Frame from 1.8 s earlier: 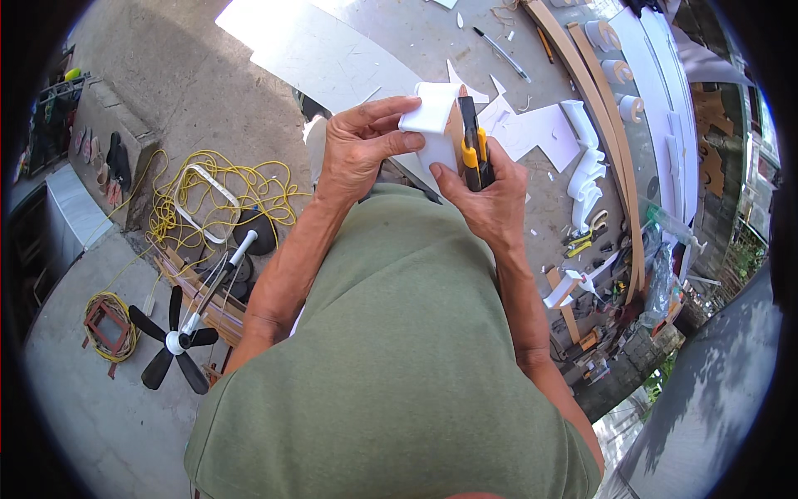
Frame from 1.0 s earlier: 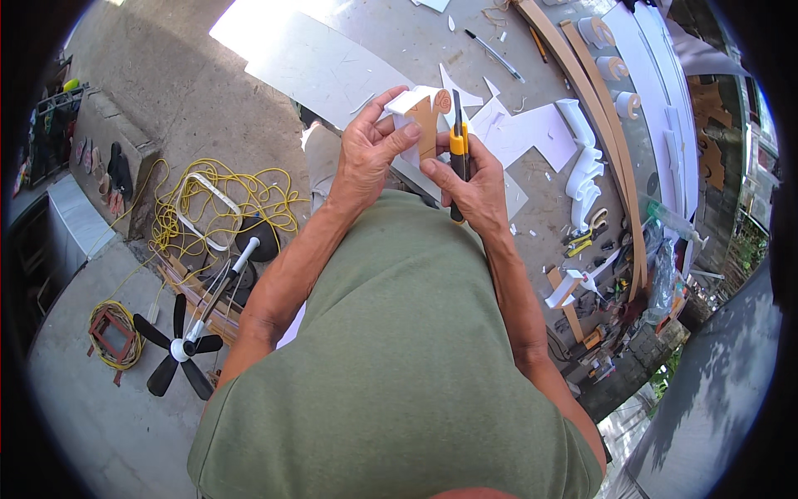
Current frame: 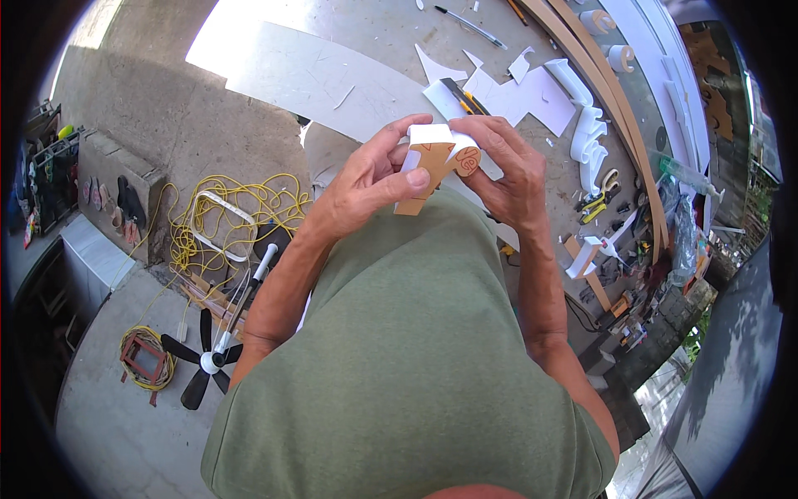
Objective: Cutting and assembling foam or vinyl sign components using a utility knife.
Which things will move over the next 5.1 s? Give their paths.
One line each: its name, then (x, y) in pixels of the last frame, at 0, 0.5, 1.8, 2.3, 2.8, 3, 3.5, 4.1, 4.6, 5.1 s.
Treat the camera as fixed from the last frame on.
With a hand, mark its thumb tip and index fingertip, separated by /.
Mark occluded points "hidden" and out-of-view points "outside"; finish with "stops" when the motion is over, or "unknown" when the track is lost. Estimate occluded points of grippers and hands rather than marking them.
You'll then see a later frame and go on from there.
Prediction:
white foam sign piece with brown rose-patterned face: (431, 162) (432, 175) (423, 188) (426, 187) (424, 194) (426, 193) (426, 192) (419, 193) (411, 187) (410, 177)
left hand: (421, 171)/(427, 123) (430, 194)/(428, 140) (407, 170)/(414, 135) (406, 175)/(416, 139) (402, 170)/(418, 146) (401, 169)/(418, 145) (403, 169)/(420, 144) (423, 196)/(420, 148) (414, 184)/(412, 141) (405, 190)/(401, 131)
right hand: (454, 163)/(454, 123) (454, 178)/(456, 137) (447, 179)/(449, 141) (451, 180)/(453, 143) (450, 184)/(445, 148) (451, 183)/(447, 146) (451, 186)/(449, 147) (447, 189)/(447, 151) (443, 186)/(445, 143) (447, 197)/(443, 141)

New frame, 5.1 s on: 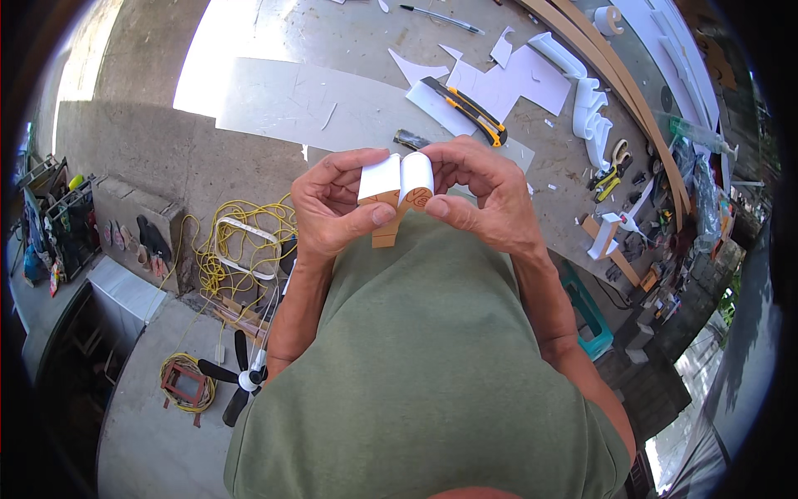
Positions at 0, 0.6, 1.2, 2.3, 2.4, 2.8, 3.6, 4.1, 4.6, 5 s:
white foam sign piece with brown rose-patterned face: (391, 195) (368, 183) (375, 182) (412, 171) (412, 169) (383, 155) (390, 127) (326, 125) (286, 147) (285, 145)
yellow and black utility knife: (470, 111) (470, 111) (470, 111) (470, 111) (470, 111) (470, 111) (470, 111) (470, 111) (459, 94) (455, 96)
left hand: (389, 208)/(377, 149) (336, 161)/(380, 141) (347, 156)/(388, 145) (407, 145)/(410, 145) (410, 151)/(411, 151) (361, 151)/(383, 127) (363, 110)/(381, 111) (297, 130)/(314, 114) (270, 156)/(282, 148) (268, 148)/(281, 146)
right hand: (429, 211)/(421, 151) (423, 174)/(404, 136) (417, 173)/(405, 143) (417, 129)/(417, 103) (414, 131)/(411, 107) (427, 114)/(414, 90) (423, 162)/(424, 126) (425, 140)/(421, 115) (465, 117)/(470, 88) (461, 105)/(465, 80)

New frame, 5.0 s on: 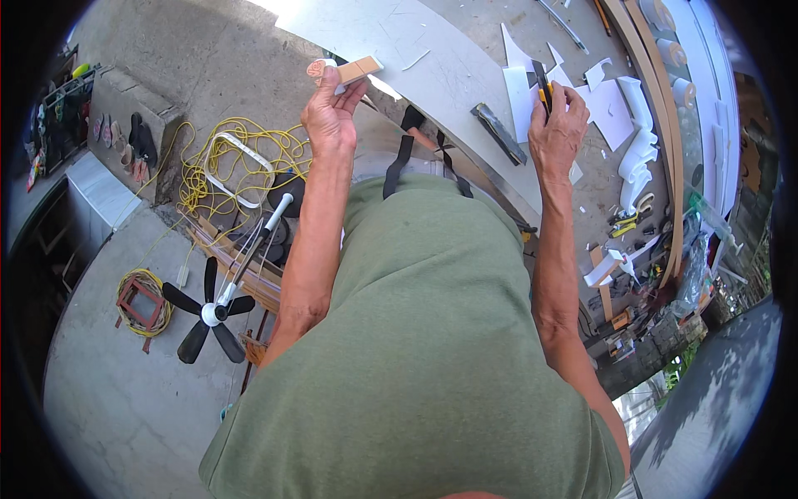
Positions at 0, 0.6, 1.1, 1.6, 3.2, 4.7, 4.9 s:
white foam sign piece with brown rose-patterned face: (345, 71) (395, 94) (405, 111) (360, 79) (352, 79) stops
yellow and black utility knife: (546, 97) (540, 114) (540, 114) (543, 99) (411, 102) (406, 108) (414, 121)
left hand: (328, 68)/(338, 71) (368, 76)/(382, 86) (370, 92)/(396, 96) (335, 78)/(354, 72) (337, 76)/(348, 72) (333, 74)/(335, 70) (335, 76)/(338, 72)
right hand: (541, 106)/(555, 86) (424, 129)/(431, 94) (440, 149)/(447, 112) (524, 114)/(548, 92) (418, 134)/(425, 100) (414, 152)/(419, 109) (416, 156)/(426, 118)

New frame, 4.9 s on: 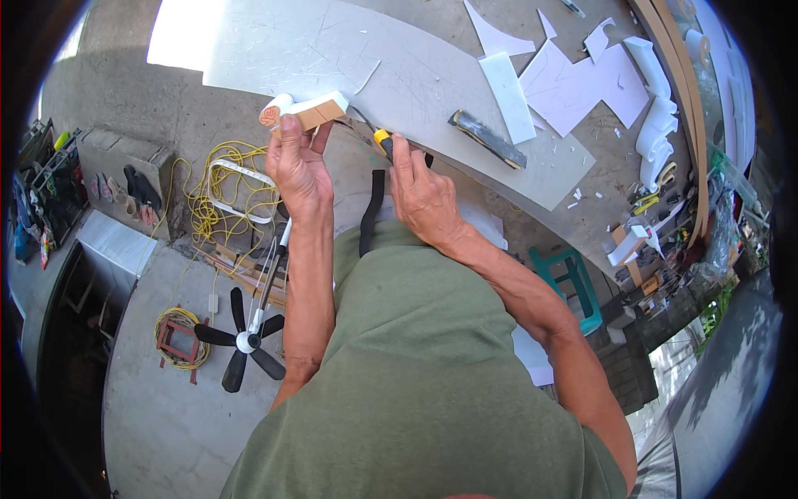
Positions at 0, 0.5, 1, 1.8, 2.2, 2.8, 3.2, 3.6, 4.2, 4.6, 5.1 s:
white foam sign piece with brown rose-patterned face: (307, 112) (308, 110) (308, 110) (313, 108) (311, 159) (455, 166) (575, 173) (563, 171) (484, 140) (472, 158) (460, 188)
yellow and black utility knife: (387, 143) (375, 125) (373, 123) (407, 150) (522, 86) (548, 113) stops
left hand: (285, 119)/(291, 105) (286, 117)/(296, 101) (286, 116)/(297, 105) (291, 115)/(299, 101) (294, 183)/(283, 133) (467, 205)/(451, 113) (514, 164)/(523, 86) (505, 149)/(516, 112) (463, 150)/(457, 103) (458, 167)/(451, 123) (450, 196)/(449, 157)
right hand: (401, 177)/(401, 134) (390, 158)/(390, 117) (389, 156)/(388, 116) (418, 180)/(423, 139) (521, 115)/(538, 86) (473, 226)/(471, 151) (597, 233)/(546, 160) (592, 227)/(545, 161) (518, 185)/(498, 155) (509, 181)/(494, 163) (501, 201)/(495, 186)

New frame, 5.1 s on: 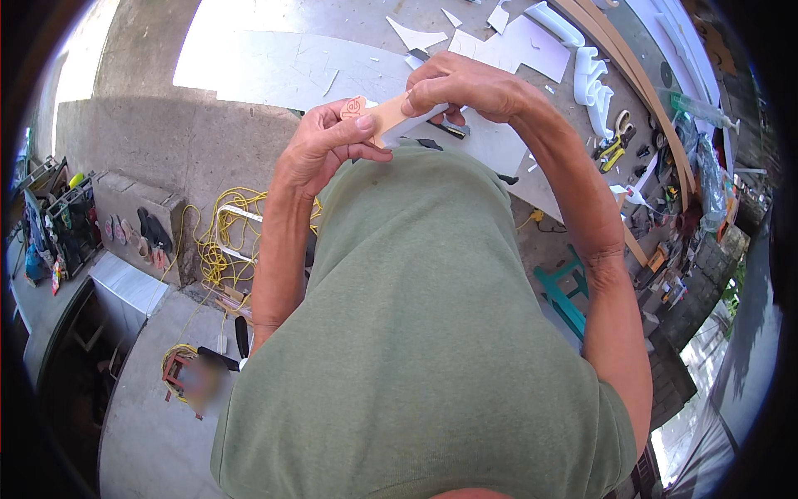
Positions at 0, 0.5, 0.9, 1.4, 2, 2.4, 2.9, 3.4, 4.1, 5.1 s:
white foam sign piece with brown rose-patterned face: (385, 119) (375, 111) (383, 85) (365, 95) (334, 81) (331, 99) (321, 111) (325, 109) (348, 144) (381, 132)
yellow and black utility knife: (421, 55) (421, 55) (421, 55) (421, 55) (421, 55) (421, 55) (452, 71) (438, 77) (419, 41) (419, 41)
left hand: (371, 114)/(383, 111) (344, 105)/(366, 106) (338, 103)/(362, 87) (314, 100)/(350, 88) (316, 80)/(321, 78) (322, 100)/(327, 106) (308, 122)/(318, 118) (312, 119)/(321, 116) (316, 159)/(328, 123) (364, 155)/(370, 114)
right hand: (407, 107)/(418, 119) (391, 97)/(399, 111) (414, 67)/(393, 88) (397, 86)/(393, 98) (352, 100)/(352, 98) (351, 103)/(361, 100) (465, 94)/(466, 66) (452, 97)/(448, 70) (380, 79)/(367, 77) (379, 108)/(364, 94)

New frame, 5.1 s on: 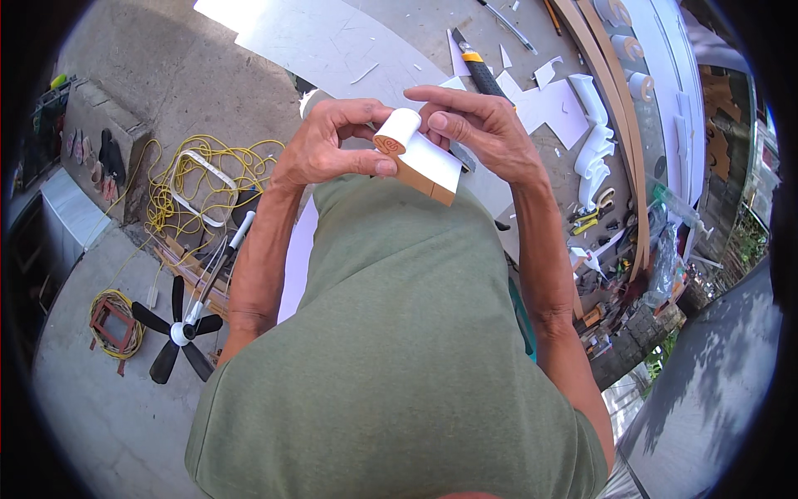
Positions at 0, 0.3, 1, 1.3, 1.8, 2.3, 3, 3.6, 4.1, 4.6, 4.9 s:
white foam sign piece with brown rose-patterned face: (415, 155) (422, 138) (451, 138) (443, 136) (412, 121) (398, 136) (336, 96) stops
yellow and black utility knife: (479, 70) (479, 70) (479, 70) (479, 70) (479, 70) (479, 70) (479, 71) (434, 107) (395, 120) stops
left hand: (392, 174)/(407, 130) (404, 160)/(410, 109) (401, 111)/(423, 86) (404, 114)/(420, 84) (407, 124)/(409, 99) (393, 144)/(401, 130) (328, 111)/(331, 101) stops
right hand: (426, 133)/(409, 107) (428, 176)/(430, 120) (481, 160)/(442, 135) (469, 152)/(433, 134) (425, 123)/(428, 136) (408, 136)/(421, 144) (479, 96)/(495, 72) (453, 127)/(448, 110) (410, 136)/(411, 123) stops

